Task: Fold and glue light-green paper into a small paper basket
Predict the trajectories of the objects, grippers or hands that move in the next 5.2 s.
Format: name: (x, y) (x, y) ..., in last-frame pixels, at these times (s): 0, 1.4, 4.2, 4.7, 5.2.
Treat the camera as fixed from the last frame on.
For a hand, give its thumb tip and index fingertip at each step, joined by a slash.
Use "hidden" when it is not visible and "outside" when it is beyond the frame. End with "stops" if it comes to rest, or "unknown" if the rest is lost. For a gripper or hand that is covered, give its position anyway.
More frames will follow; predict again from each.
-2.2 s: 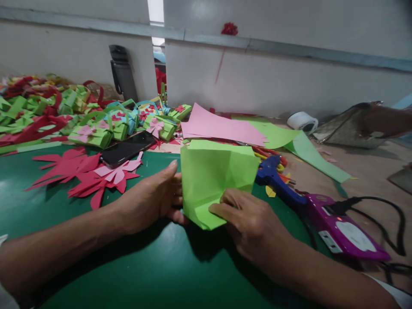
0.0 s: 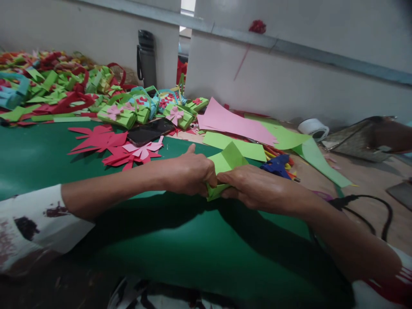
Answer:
left hand: (203, 193)/(204, 200) (202, 195)/(207, 202) (214, 184)/(210, 189) (216, 190)/(216, 194) (202, 179)/(204, 189)
right hand: (226, 195)/(223, 196) (225, 196)/(226, 200) (239, 200)/(236, 195) (245, 194)/(238, 201) (242, 197)/(253, 204)

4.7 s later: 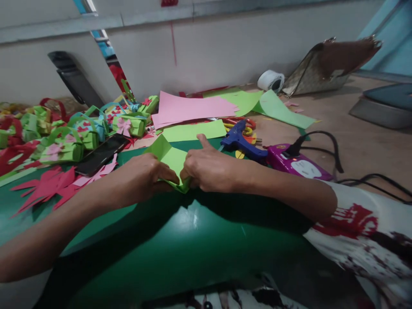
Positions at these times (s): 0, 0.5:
left hand: (172, 187)/(177, 190) (158, 181)/(165, 190)

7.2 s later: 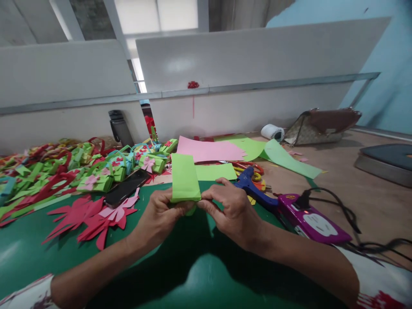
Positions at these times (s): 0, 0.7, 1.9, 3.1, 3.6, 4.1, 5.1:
light-green folded paper basket: (185, 183) (184, 192) (189, 192) (181, 199) (189, 207) (192, 214) (191, 195)
left hand: (194, 206)/(198, 204) (198, 205)/(199, 202) (188, 194)/(187, 201) (193, 199)/(193, 192) (186, 200)/(197, 187) (186, 207)/(199, 192) (185, 225)/(179, 236)
right hand: (199, 200)/(202, 207) (199, 201)/(205, 211) (202, 193)/(213, 206) (196, 206)/(202, 219) (204, 180)/(201, 171) (202, 184)/(202, 187) (220, 165)/(219, 153)

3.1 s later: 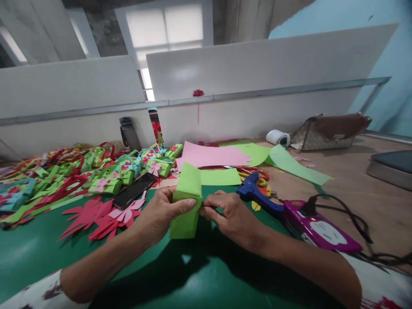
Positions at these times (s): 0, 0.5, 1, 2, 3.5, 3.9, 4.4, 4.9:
light-green folded paper basket: (187, 203) (194, 210) (197, 217) (196, 199) (201, 218) (200, 223) (204, 231) (201, 225)
left hand: (198, 202)/(198, 196) (192, 203)/(202, 191) (192, 209)/(204, 195) (190, 228)/(184, 239) (179, 237)/(176, 253) (183, 232)/(180, 253) (180, 230)/(178, 251) (177, 229)/(178, 249)
right hand: (201, 210)/(207, 222) (209, 184)/(205, 176) (206, 188)/(206, 192) (224, 170)/(223, 159) (197, 249)/(204, 243) (190, 248)/(194, 243) (191, 253)/(194, 250) (190, 246)/(199, 244)

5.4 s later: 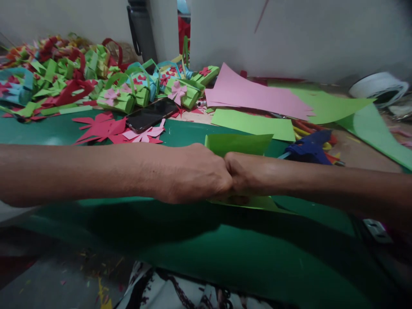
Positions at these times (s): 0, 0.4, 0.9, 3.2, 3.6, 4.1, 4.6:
light-green folded paper basket: (239, 173) (241, 175) (239, 172) (227, 154) (217, 170) stops
left hand: (197, 184)/(198, 200) (201, 187)/(207, 198) (199, 191)/(207, 201) (224, 192)/(229, 185) (220, 220)/(218, 203) (215, 221)/(217, 204) (219, 229)/(216, 207)
right hand: (222, 196)/(235, 199) (223, 197)/(233, 199) (234, 194)/(231, 196) (243, 184)/(233, 192) (260, 209)/(238, 200) (255, 216)/(238, 205) (254, 224)/(233, 210)

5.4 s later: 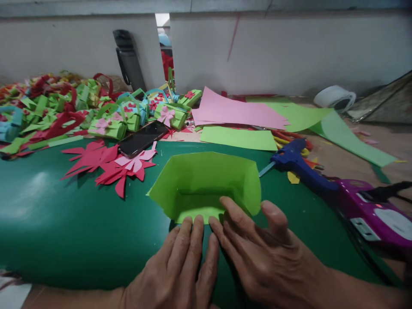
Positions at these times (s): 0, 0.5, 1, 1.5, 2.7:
left hand: (223, 304)/(216, 240) outside/(203, 238) outside/(219, 235) outside/(227, 228) (264, 279)/(223, 221)
right hand: (233, 246)/(211, 226) (238, 243)/(224, 235) (242, 243)/(218, 227) (315, 251)/(277, 238) (255, 187)/(259, 143)

